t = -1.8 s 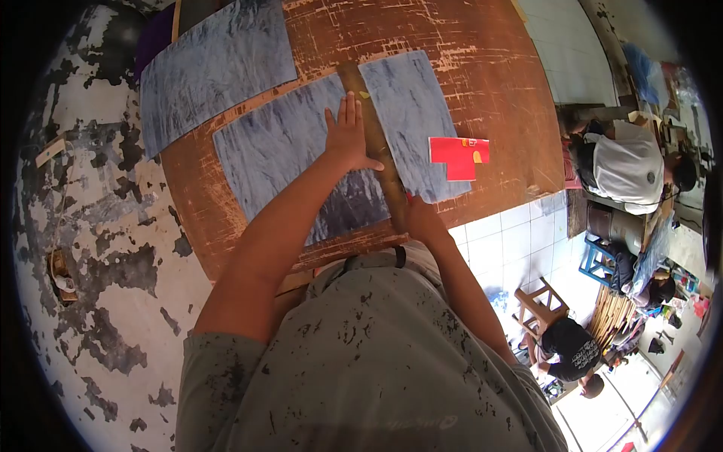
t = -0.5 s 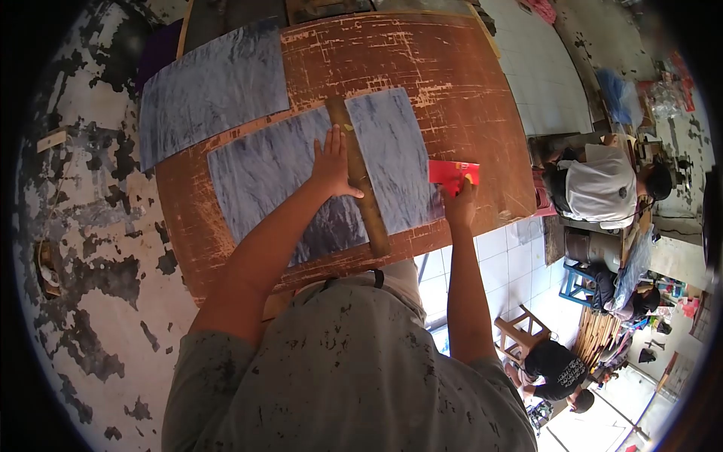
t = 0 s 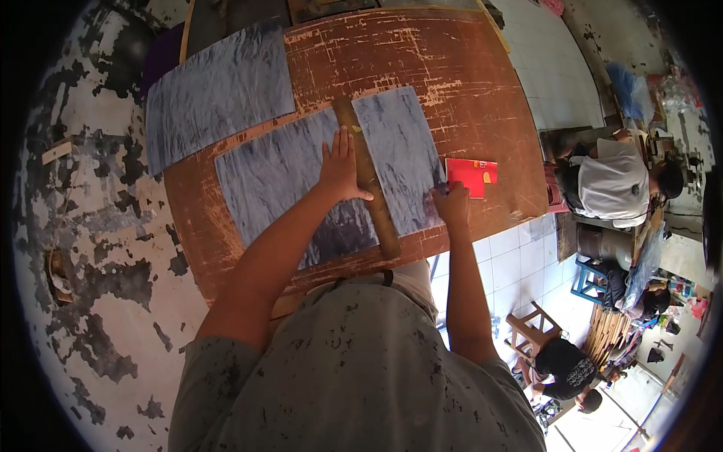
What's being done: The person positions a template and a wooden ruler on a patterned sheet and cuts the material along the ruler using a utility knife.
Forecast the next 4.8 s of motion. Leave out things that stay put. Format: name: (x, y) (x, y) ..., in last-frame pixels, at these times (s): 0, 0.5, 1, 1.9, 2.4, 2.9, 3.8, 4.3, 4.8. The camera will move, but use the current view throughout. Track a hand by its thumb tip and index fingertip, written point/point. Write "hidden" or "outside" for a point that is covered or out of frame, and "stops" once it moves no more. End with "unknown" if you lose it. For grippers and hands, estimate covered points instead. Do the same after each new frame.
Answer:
wooden ruler: (367, 177) (367, 177) (366, 179) (365, 177) (364, 176) (354, 168) (349, 181) stops
red utility knife: (446, 188) (452, 182) (389, 205) (452, 209) (434, 189) (359, 113) (361, 119) (369, 141) (376, 161)
narrow grey patterned sheet: (401, 158) (402, 156) (375, 141) (402, 159) (401, 158) (407, 152) stops
right hand: (431, 191)/(453, 184) (435, 197)/(452, 186) (390, 219)/(399, 211) (433, 214)/(457, 202) (427, 192)/(434, 186) (357, 117)/(365, 123) (361, 133)/(367, 134) (367, 156)/(375, 153) (374, 173)/(382, 174)

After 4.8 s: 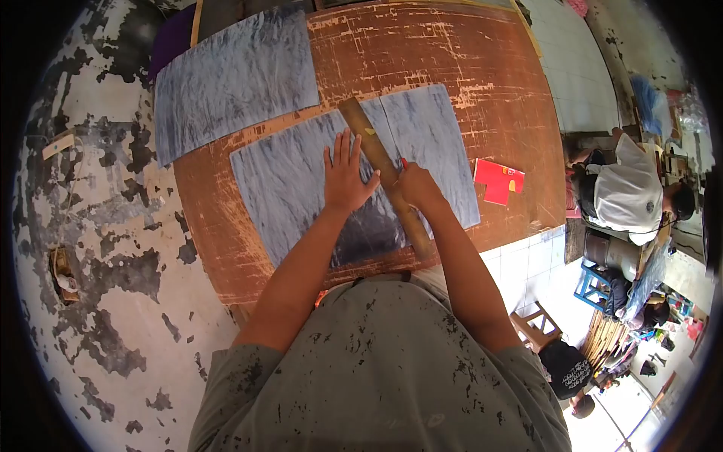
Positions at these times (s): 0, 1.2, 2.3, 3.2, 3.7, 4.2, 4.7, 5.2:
red cardboard template: (498, 180) (498, 180) (498, 180) (495, 179) (514, 186) (495, 177) (480, 124) (510, 164)
red utility knife: (403, 163) (429, 257) (473, 215) (514, 179) (537, 194) (519, 187) (503, 125) (531, 172)
narrow grey patterned sheet: (433, 156) (433, 156) (430, 162) (432, 163) (444, 164) (451, 158) (443, 164) (453, 191)
right hand: (401, 175)/(409, 176) (428, 266)/(433, 264) (448, 228)/(464, 219) (503, 189)/(516, 162) (527, 201)/(529, 194) (506, 197)/(502, 188) (496, 131)/(499, 117) (519, 178)/(519, 175)

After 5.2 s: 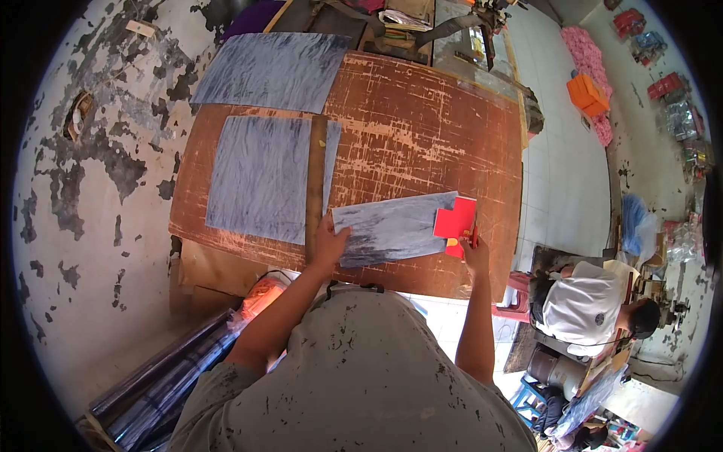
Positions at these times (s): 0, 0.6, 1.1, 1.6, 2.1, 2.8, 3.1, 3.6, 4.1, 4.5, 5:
red cardboard template: (456, 224) (451, 212) (473, 210) (469, 249) (437, 238) stops
red utility knife: (474, 235) (473, 222) (486, 231) (495, 263) (425, 229) (459, 247) stops
narrow grey patterned sheet: (394, 228) (382, 226) (383, 192) (389, 203) (390, 223) stops
left hand: (351, 228)/(337, 209) (327, 211)/(331, 212) (347, 230)/(347, 218) (407, 254)/(404, 249) (408, 271)/(407, 274) (419, 261)/(434, 221) stops
right hand: (460, 236)/(463, 237) (457, 224)/(458, 227) (469, 226)/(468, 229) (488, 261)/(489, 257) (435, 239)/(434, 224) (451, 247)/(457, 240) stops

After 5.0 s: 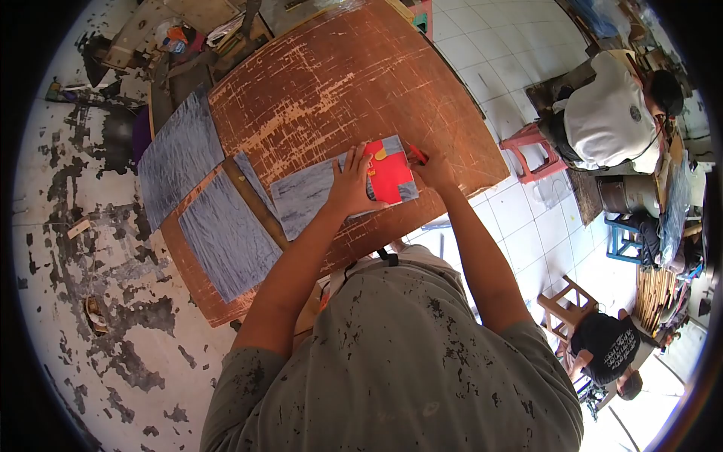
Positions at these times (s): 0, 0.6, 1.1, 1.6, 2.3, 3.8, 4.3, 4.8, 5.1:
wooden ruler: (256, 209) (256, 209) (256, 209) (261, 216) (265, 217) (355, 172) stops
red utility knife: (417, 154) (421, 158) (390, 173) stops
left hand: (385, 207)/(369, 154) (385, 206)/(368, 155) (385, 208)/(367, 153) (270, 220)/(254, 217) (269, 210)/(253, 220) (359, 198)/(348, 150) (361, 203)/(349, 151) (362, 202)/(348, 150) (362, 203)/(362, 154)
right hand: (408, 164)/(409, 156) (411, 164)/(414, 151) (397, 181)/(389, 164) stops

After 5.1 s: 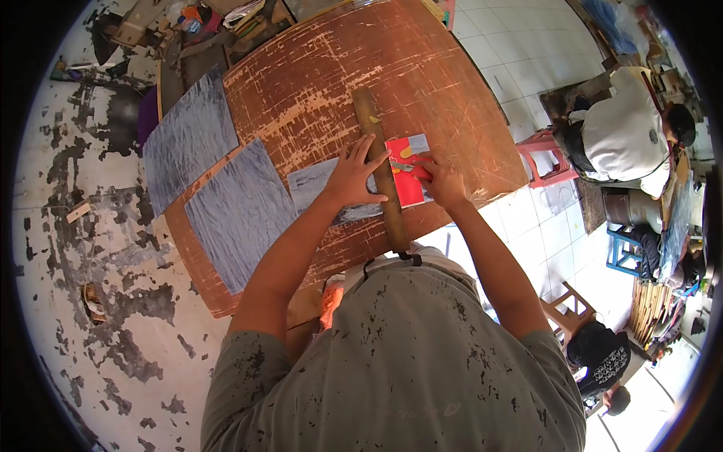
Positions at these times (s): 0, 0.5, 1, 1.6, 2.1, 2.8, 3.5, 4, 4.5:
red utility knife: (415, 171) (407, 175) (403, 180) (408, 186) stops
left hand: (385, 200)/(389, 150) (384, 198)/(391, 150) (385, 199)/(392, 150) (384, 199)/(391, 150) (385, 199)/(389, 148) (385, 199)/(377, 142) stops
right hand: (419, 179)/(416, 163) (421, 178)/(410, 164) (418, 178)/(410, 165) (413, 194)/(398, 162) (410, 201)/(395, 162) stops

